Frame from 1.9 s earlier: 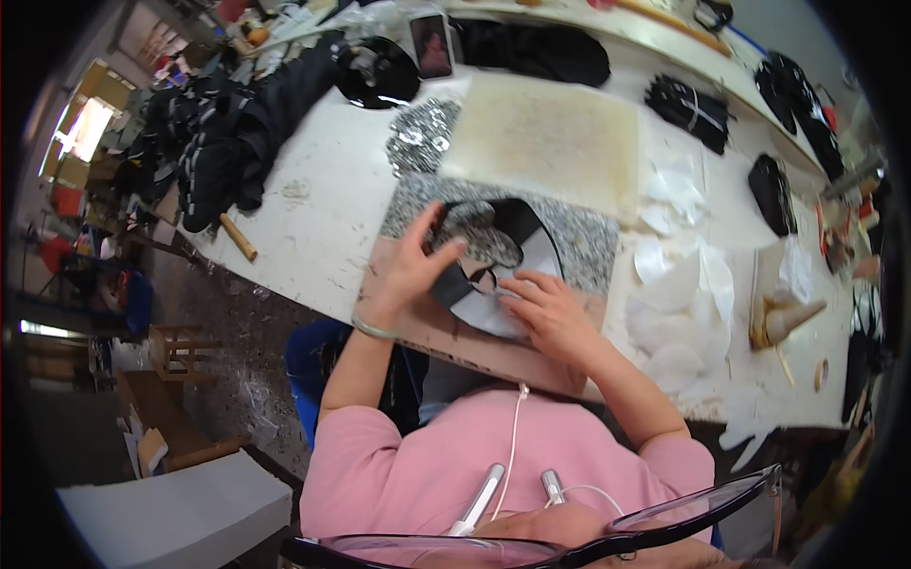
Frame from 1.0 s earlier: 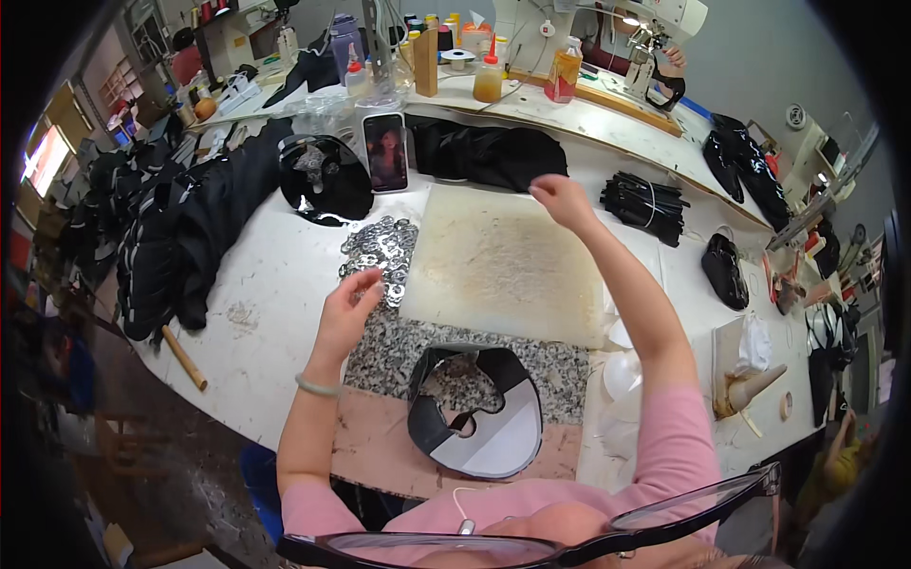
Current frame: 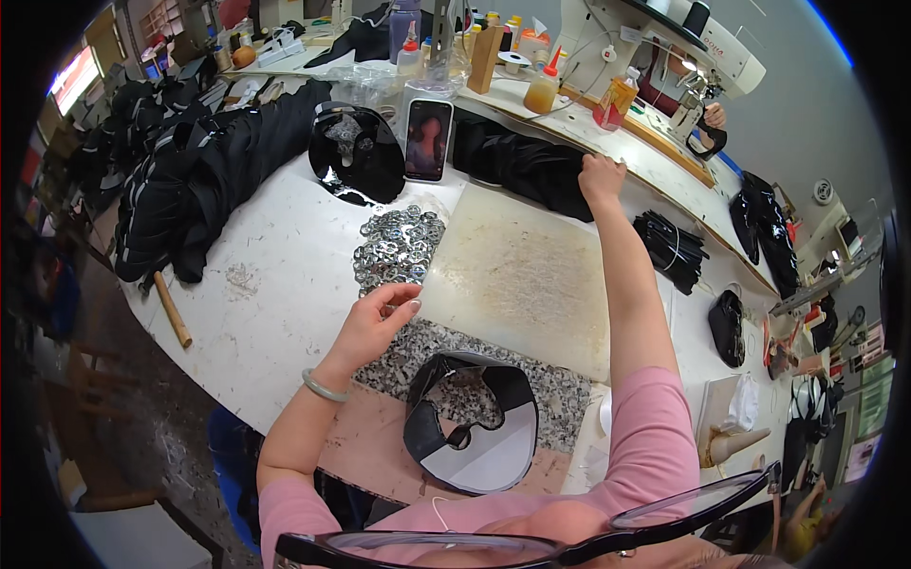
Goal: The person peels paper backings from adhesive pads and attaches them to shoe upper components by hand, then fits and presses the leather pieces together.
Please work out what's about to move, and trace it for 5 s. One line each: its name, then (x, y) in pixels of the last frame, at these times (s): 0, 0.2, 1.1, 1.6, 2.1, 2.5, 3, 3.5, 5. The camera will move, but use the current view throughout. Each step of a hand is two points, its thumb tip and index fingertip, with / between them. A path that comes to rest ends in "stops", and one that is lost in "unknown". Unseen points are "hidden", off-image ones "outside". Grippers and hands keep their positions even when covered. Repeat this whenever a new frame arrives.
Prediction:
glossy black shoe upper with white toe pad: (473, 424) (473, 424) (473, 424) (473, 424) (473, 424) (473, 424) (473, 424) (473, 424) (474, 396)
matte black fabric lining piece: (558, 179) (556, 181) (636, 233) (589, 352) (607, 389) (607, 389) (607, 389) (607, 389) (568, 341)
left hand: (415, 307)/(419, 292) (419, 310)/(422, 295) (464, 542)/(477, 534) (462, 547)/(462, 550) unknown
right hand: (589, 168)/(588, 168) (586, 173)/(585, 172) (661, 182)/(660, 176) (614, 323)/(625, 314) (589, 447)/(591, 429) (574, 474)/(574, 455) (564, 474)/(565, 455) (609, 343)/(610, 329) (554, 390)/(560, 373)

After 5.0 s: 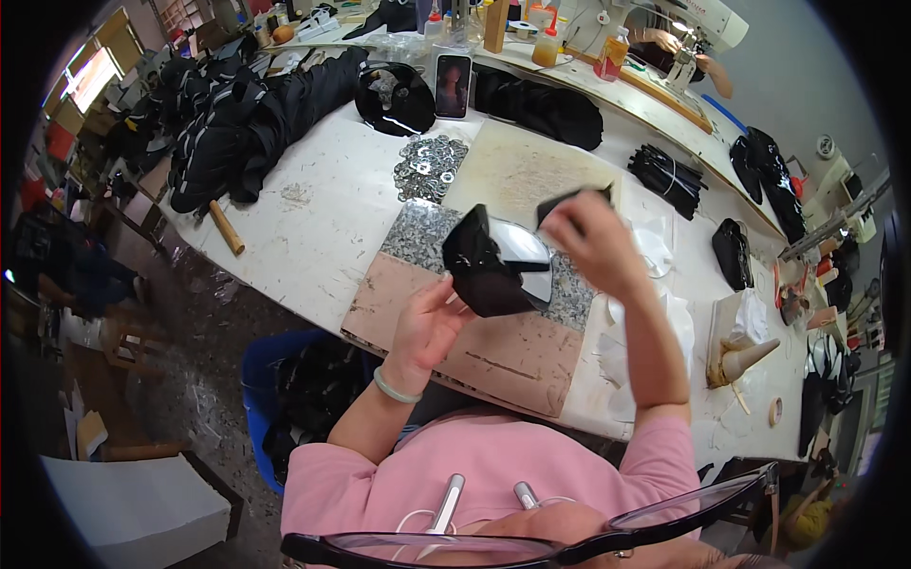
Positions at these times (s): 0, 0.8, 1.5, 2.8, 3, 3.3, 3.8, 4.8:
glossy black shoe upper with white toe pad: (494, 265) (596, 283) (589, 283) (494, 292) (507, 291) (553, 282) (611, 286) (604, 291)
matte black fabric lining piece: (567, 203) hidden hidden (536, 258) (541, 257) (548, 255) (557, 252) (562, 249)
left hand: (449, 277)/(470, 270) (566, 287)/(569, 282) (550, 329)/(551, 289) (474, 302)/(492, 297) (479, 305)/(498, 300) (517, 278)/(536, 274) (591, 291)/(596, 309) (583, 291)/(585, 304)
right hand: (554, 226)/(560, 221) (610, 317)/(611, 287) (627, 312)/(611, 267) (503, 351)/(508, 323) (515, 353)/(518, 323) (550, 345)/(563, 307) (616, 334)/(636, 293) (606, 323)/(623, 285)

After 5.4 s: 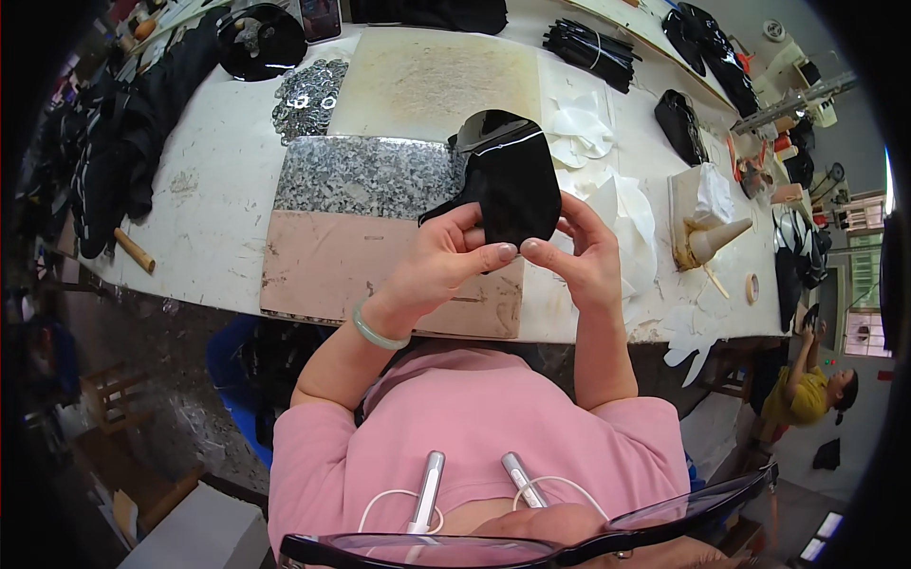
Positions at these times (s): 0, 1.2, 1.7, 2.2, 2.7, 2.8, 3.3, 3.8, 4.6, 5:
glossy black shoe upper with white toe pad: (510, 178) (488, 208) (493, 215) (490, 219) (478, 210) (479, 206) (506, 246) (510, 262) (515, 286) (502, 279)
matte black fabric lining piece: hidden hidden hidden hidden hidden hidden (472, 184) (479, 204) (484, 225) (477, 222)
left hand: (510, 249)/(515, 218) (473, 263)/(478, 223) (470, 272)/(472, 234) (466, 284)/(472, 261) (452, 274)/(457, 247) (450, 275)/(457, 255) (482, 312)/(495, 293) (487, 308)/(483, 300) (447, 249)/(481, 242) (487, 324)/(462, 239)
right hand: (524, 247)/(542, 194) (494, 275)/(502, 214) (496, 285)/(501, 234) (490, 291)/(497, 248) (480, 284)/(487, 235) (483, 281)/(486, 234) (519, 263)/(517, 236) (503, 283)/(506, 257) (526, 285)/(523, 269) (514, 277)/(512, 259)

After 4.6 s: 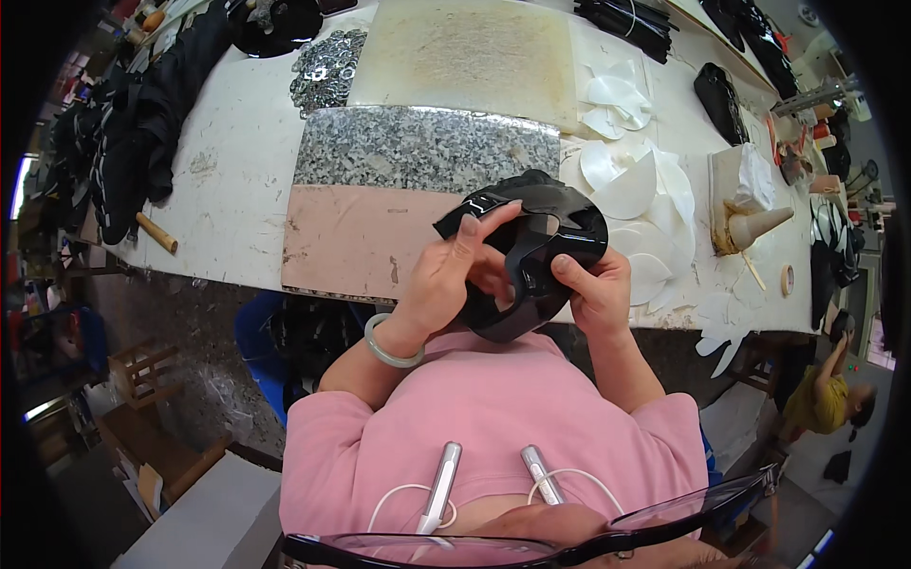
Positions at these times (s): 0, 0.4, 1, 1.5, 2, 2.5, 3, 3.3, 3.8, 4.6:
glossy black shoe upper with white toe pad: (545, 263) (531, 255) (522, 163) (523, 160) (475, 110) (473, 109) (468, 122) (467, 134) (478, 141) (521, 108)
matte black fabric lining piece: (512, 196) (505, 193) hidden hidden hidden hidden hidden hidden hidden (497, 182)
left hand: (471, 222)/(510, 214) (514, 303)/(489, 211) (507, 168)/(512, 151) (510, 124)/(516, 134) (416, 70)/(434, 85) (416, 68)/(433, 86) (430, 108)/(443, 121) (422, 123)/(441, 124) (421, 102)/(437, 107) (493, 52)/(502, 76)
right hand: (557, 263)/(554, 245) (544, 253)/(543, 234) (559, 178)/(583, 104) (557, 125)/(569, 80) (521, 149)/(535, 119) (519, 150)/(526, 123) (486, 207)/(491, 155) (488, 214)/(486, 175) (516, 222)/(506, 189) (541, 110)/(542, 119)

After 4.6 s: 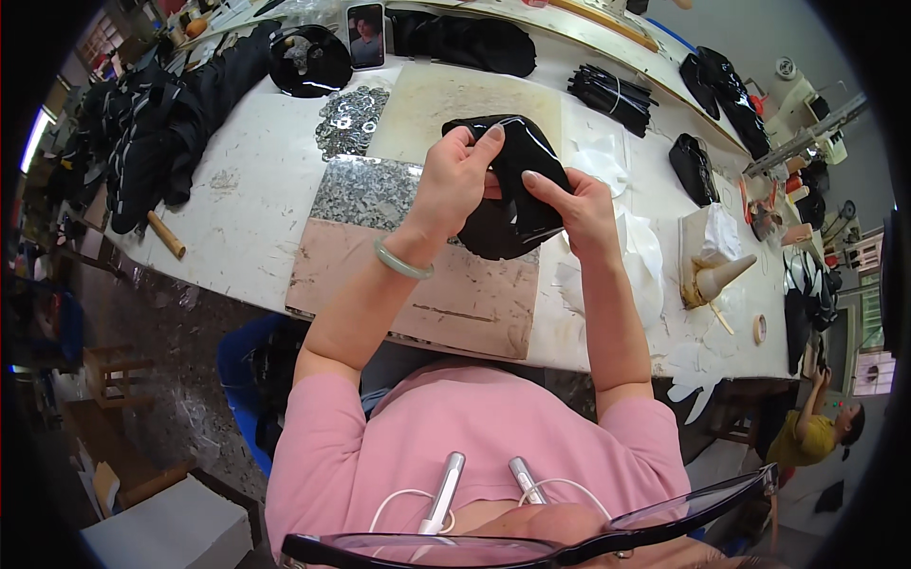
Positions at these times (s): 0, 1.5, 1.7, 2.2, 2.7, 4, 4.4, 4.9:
glossy black shoe upper with white toe pad: (515, 174) (514, 170) (512, 171) (501, 169) (479, 146) (453, 226) (454, 229) (459, 238)
matte black fabric lining piece: (491, 233) (507, 239) (508, 238) (507, 237) (506, 211) (498, 210) (495, 185) (493, 190)
left hand: (499, 126)/(503, 146) (497, 134)/(498, 135) (489, 135)/(494, 134) (494, 140)/(489, 132) (493, 160)/(487, 146) (460, 269)/(464, 245) (464, 282)/(462, 258) (460, 302)/(458, 286)
right hand: (531, 175)/(531, 184) (518, 172)/(519, 175) (517, 175)/(518, 182) (505, 176)/(528, 180) (501, 197)/(512, 201) (486, 268)/(489, 259) (492, 254)/(487, 251) (498, 274)/(488, 253)

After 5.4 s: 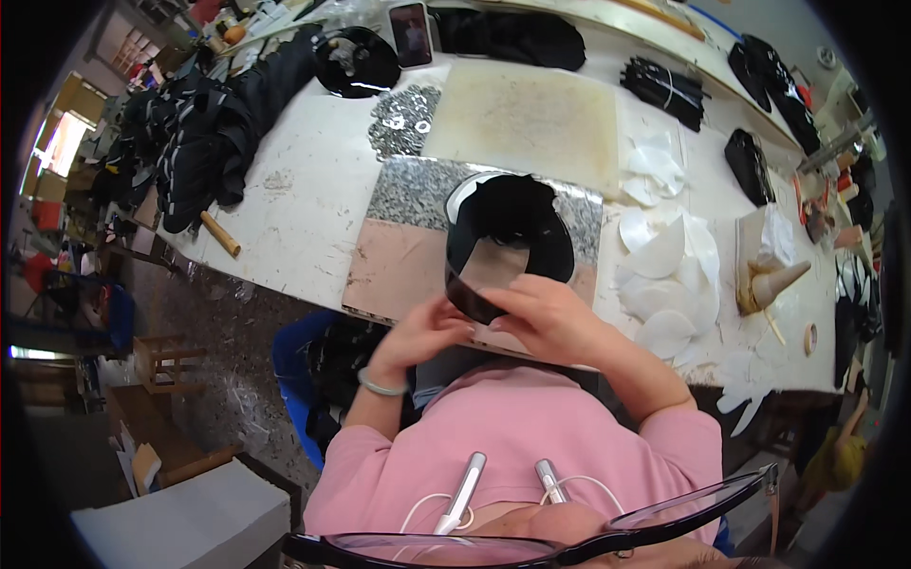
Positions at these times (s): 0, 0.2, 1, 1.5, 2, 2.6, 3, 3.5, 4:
glossy black shoe upper with white toe pad: (508, 253) (502, 260) (505, 276) (506, 287) (500, 291) (509, 289) (499, 284) (493, 300) (489, 310)
matte black fabric lining piece: (510, 212) (505, 224) (486, 289) (524, 318) (518, 324) (512, 320) (474, 323) (476, 299) (476, 315)
left hand: (462, 323)/(464, 292) (408, 272)/(412, 258) (509, 225)/(525, 202) (494, 223)/(496, 204) (437, 307)/(433, 268) (451, 293)/(455, 256) (436, 302)/(447, 271) (431, 294)/(457, 267) (443, 302)/(461, 278)
right hand: (499, 328)/(487, 297) (490, 330)/(487, 296) (518, 323)/(503, 317) (534, 299)/(530, 280) (499, 246)/(504, 274) (480, 273)/(481, 260) (461, 289)/(458, 278) (472, 264)/(474, 252) (464, 274)/(471, 266)

